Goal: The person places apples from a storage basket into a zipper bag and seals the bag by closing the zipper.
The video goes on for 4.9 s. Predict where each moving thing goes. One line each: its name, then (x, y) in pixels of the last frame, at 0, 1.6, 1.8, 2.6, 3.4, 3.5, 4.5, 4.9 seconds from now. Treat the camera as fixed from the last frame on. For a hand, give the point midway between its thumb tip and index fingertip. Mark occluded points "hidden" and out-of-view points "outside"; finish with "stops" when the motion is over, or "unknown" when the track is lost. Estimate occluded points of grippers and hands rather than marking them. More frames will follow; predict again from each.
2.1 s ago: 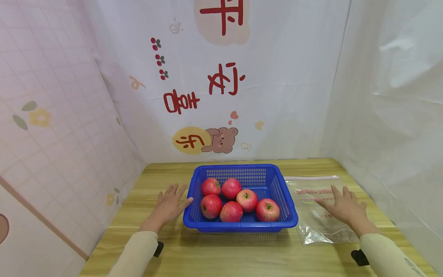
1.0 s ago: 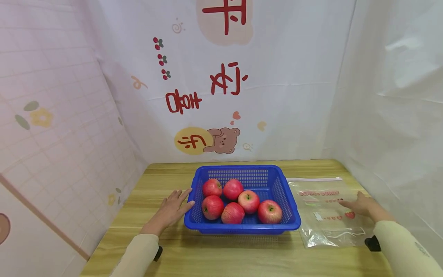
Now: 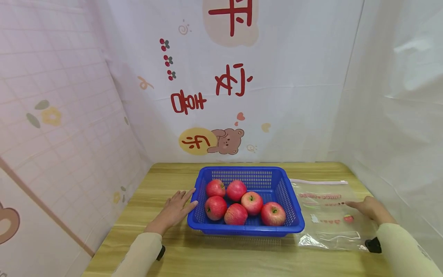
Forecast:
clear plastic zipper bag: (327, 214) hidden hidden (322, 161) (309, 166) (308, 167) (280, 172) (276, 185)

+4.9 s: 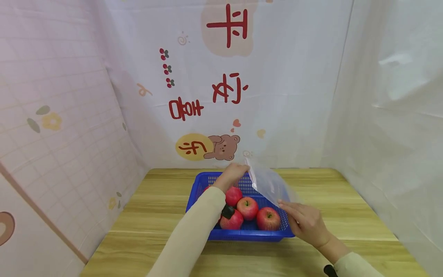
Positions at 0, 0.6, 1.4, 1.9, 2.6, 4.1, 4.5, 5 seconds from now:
clear plastic zipper bag: (273, 189) (273, 195) (277, 201) (274, 197) (271, 187) (279, 199) stops
left hand: (250, 170) (250, 177) (254, 179) (254, 185) (245, 189) (252, 188) (258, 178) (256, 168)
right hand: (285, 210) (281, 217) (262, 173) (265, 182) (294, 164) (306, 177) (297, 182) (298, 183)

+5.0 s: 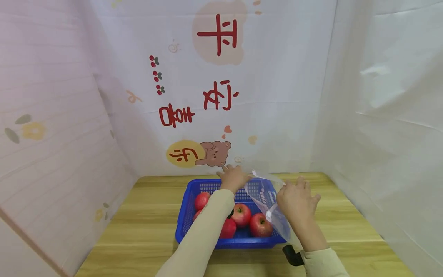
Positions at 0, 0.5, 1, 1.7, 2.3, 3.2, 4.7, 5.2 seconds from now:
clear plastic zipper bag: (271, 205) (271, 202) (270, 200) (269, 202) (272, 201) (286, 202) stops
left hand: (247, 173) (248, 179) (252, 199) (247, 199) (250, 196) (254, 193) (255, 200) (255, 200)
right hand: (288, 188) (288, 183) (282, 183) (286, 180) (279, 192) (289, 197) (283, 201) (284, 203)

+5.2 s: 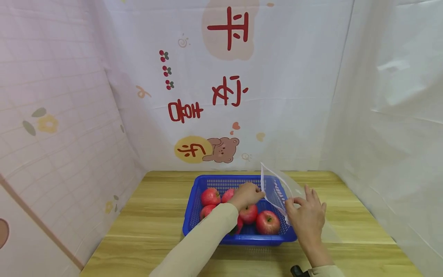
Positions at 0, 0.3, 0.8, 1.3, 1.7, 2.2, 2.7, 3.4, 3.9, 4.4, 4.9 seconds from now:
clear plastic zipper bag: (292, 200) (296, 201) (301, 202) (305, 204) stops
red apple: (208, 213) (208, 213) (208, 213) (208, 213) (208, 213) (214, 216) (214, 217) (214, 217) (215, 215) (219, 204) (226, 192)
left hand: (263, 198) (253, 195) (227, 189) (218, 196) (217, 203) (217, 209) (216, 212) (215, 214) (216, 211) (221, 201) (228, 188)
right hand: (293, 203) (297, 204) (304, 204) (306, 207) (305, 209) (304, 209) (307, 207) stops

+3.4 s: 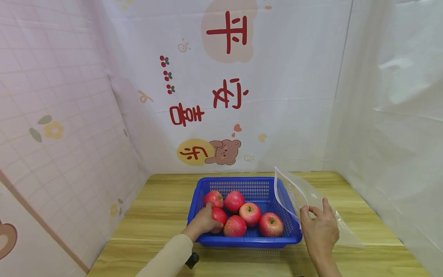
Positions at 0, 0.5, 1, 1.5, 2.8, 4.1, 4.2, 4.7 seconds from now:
red apple: (216, 220) (217, 218) (220, 207) (227, 195) (272, 192) (293, 201) (294, 202) (300, 204)
left hand: (217, 217) (219, 214) (223, 203) (230, 190) (275, 188) (284, 189) (279, 187) (257, 183)

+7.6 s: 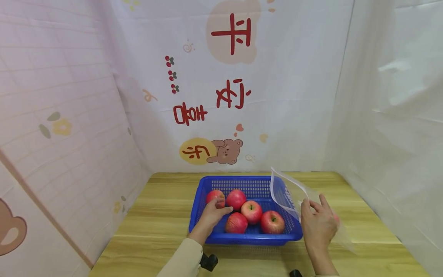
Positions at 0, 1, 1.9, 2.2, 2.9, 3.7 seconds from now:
red apple: (236, 224) (236, 224) (237, 224) (239, 224) (236, 220) (234, 208)
left hand: (229, 205) (234, 215) (239, 219) (241, 220) (239, 214) (237, 200)

